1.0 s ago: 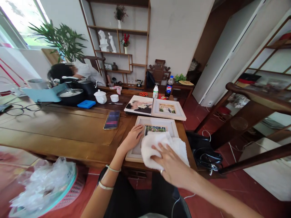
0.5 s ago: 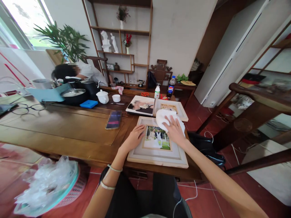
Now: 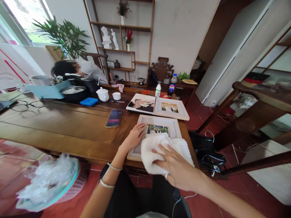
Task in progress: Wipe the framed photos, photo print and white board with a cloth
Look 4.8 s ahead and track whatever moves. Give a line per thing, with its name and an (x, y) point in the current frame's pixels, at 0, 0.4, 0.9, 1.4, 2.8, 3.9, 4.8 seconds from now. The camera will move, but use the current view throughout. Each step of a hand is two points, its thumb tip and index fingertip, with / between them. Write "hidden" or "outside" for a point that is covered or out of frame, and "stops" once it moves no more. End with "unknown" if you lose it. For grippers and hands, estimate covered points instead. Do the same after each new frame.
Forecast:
white cloth: (165, 153) (174, 126) (167, 147) (167, 135) (187, 143) (175, 120) (173, 119)
right hand: (167, 173)/(151, 162) (174, 136)/(166, 128) (163, 163)/(152, 154) (158, 145)/(152, 139) (181, 155)/(174, 148) (173, 128)/(166, 126) (174, 128)/(166, 121)

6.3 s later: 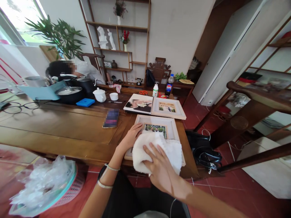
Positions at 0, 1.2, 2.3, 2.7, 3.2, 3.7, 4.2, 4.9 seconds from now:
white cloth: (157, 153) (181, 134) (172, 151) (141, 125) (176, 155) (179, 157) (177, 166) (177, 166)
white-framed garden wedding photo: (155, 135) (155, 135) (155, 135) (155, 135) (156, 136) (130, 129) (158, 106) (168, 103)
left hand: (142, 131)/(145, 126) (141, 132)/(145, 126) (134, 128)/(133, 121) unknown
right hand: (150, 170)/(141, 163) (180, 133)/(175, 130) (185, 161)/(172, 162) (145, 135)/(135, 130) (199, 162)/(183, 155) (180, 177)/(176, 168) (182, 113)/(181, 109) (183, 109)/(183, 108)

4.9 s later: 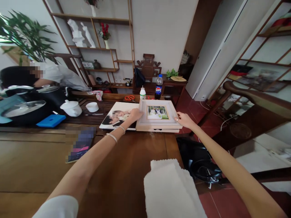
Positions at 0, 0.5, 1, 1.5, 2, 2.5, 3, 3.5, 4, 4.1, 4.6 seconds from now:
white cloth: (171, 191) (171, 191) (172, 193) (172, 180) (175, 181) (175, 180) (175, 180) (174, 176) (216, 176) (224, 181) (210, 163)
close-up wedding photo print: (119, 116) (119, 116) (119, 116) (119, 116) (120, 117) (121, 117) (116, 119) (83, 160) (108, 192) (117, 191) (136, 181)
left hand: (144, 112)/(141, 114) (143, 112)/(140, 112) (113, 129)/(123, 119) (96, 135)/(100, 127) (106, 123)/(105, 125) (109, 120)/(105, 120) (101, 122)/(97, 122) (37, 169)/(35, 170) (71, 180)/(66, 181) (81, 174)/(77, 177) (111, 157)/(111, 158)
right hand: (176, 118)/(175, 117) (175, 118)/(175, 116) (178, 187)/(169, 172) outside/(163, 193) outside/(160, 200) outside/(159, 196) outside/(158, 201) outside (237, 201)/(231, 193) (250, 201)/(239, 193) (216, 200)/(218, 204)

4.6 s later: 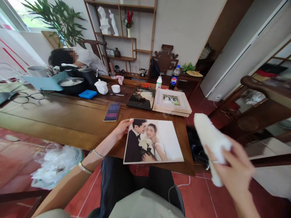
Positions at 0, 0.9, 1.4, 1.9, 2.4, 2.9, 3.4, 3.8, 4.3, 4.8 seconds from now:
white cloth: (212, 142) (176, 139) (176, 140) (177, 132) (177, 133) (173, 128) (168, 147) (175, 128) (172, 145) (169, 141)
left hand: (136, 121)/(135, 123) (141, 128)/(137, 118) (143, 133)/(146, 126) (140, 131)/(144, 124) stops
right hand: (211, 150)/(212, 150) (174, 154)/(167, 147) (174, 153)/(166, 145) (175, 140)/(169, 132) (175, 140)/(169, 132) (170, 135)/(163, 128) (171, 165)/(160, 157) (168, 134)/(166, 128) (173, 160)/(163, 154) (166, 154)/(157, 146)

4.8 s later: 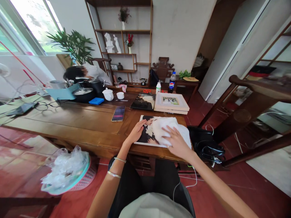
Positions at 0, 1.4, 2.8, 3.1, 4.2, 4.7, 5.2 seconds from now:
white cloth: (170, 133) (174, 121) (171, 122) (167, 132) (161, 131) (164, 127) (167, 122)
right hand: (169, 145)/(161, 138) (168, 126)/(166, 121) (167, 130)/(162, 125) (164, 143)/(156, 137) (161, 144)/(153, 139) (157, 138)/(153, 131) (158, 129)/(154, 124)

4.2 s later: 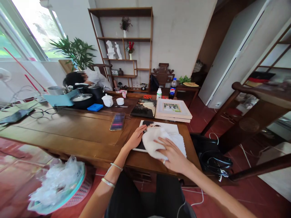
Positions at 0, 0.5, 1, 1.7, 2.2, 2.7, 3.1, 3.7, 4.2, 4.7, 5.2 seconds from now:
white cloth: (164, 143) (167, 138) (169, 133) (176, 142) (151, 124) (176, 131) (167, 144) (175, 144) (172, 129) (165, 143) (165, 134)
right hand: (163, 158)/(155, 152) (159, 151)/(154, 143) (160, 140)/(155, 134) (171, 155)/(164, 148) (143, 124)/(144, 125) (168, 137)/(166, 133) (170, 160)/(161, 155) (178, 159)/(166, 157) (171, 138)/(163, 133) (170, 158)/(162, 155) (167, 147)/(161, 143)

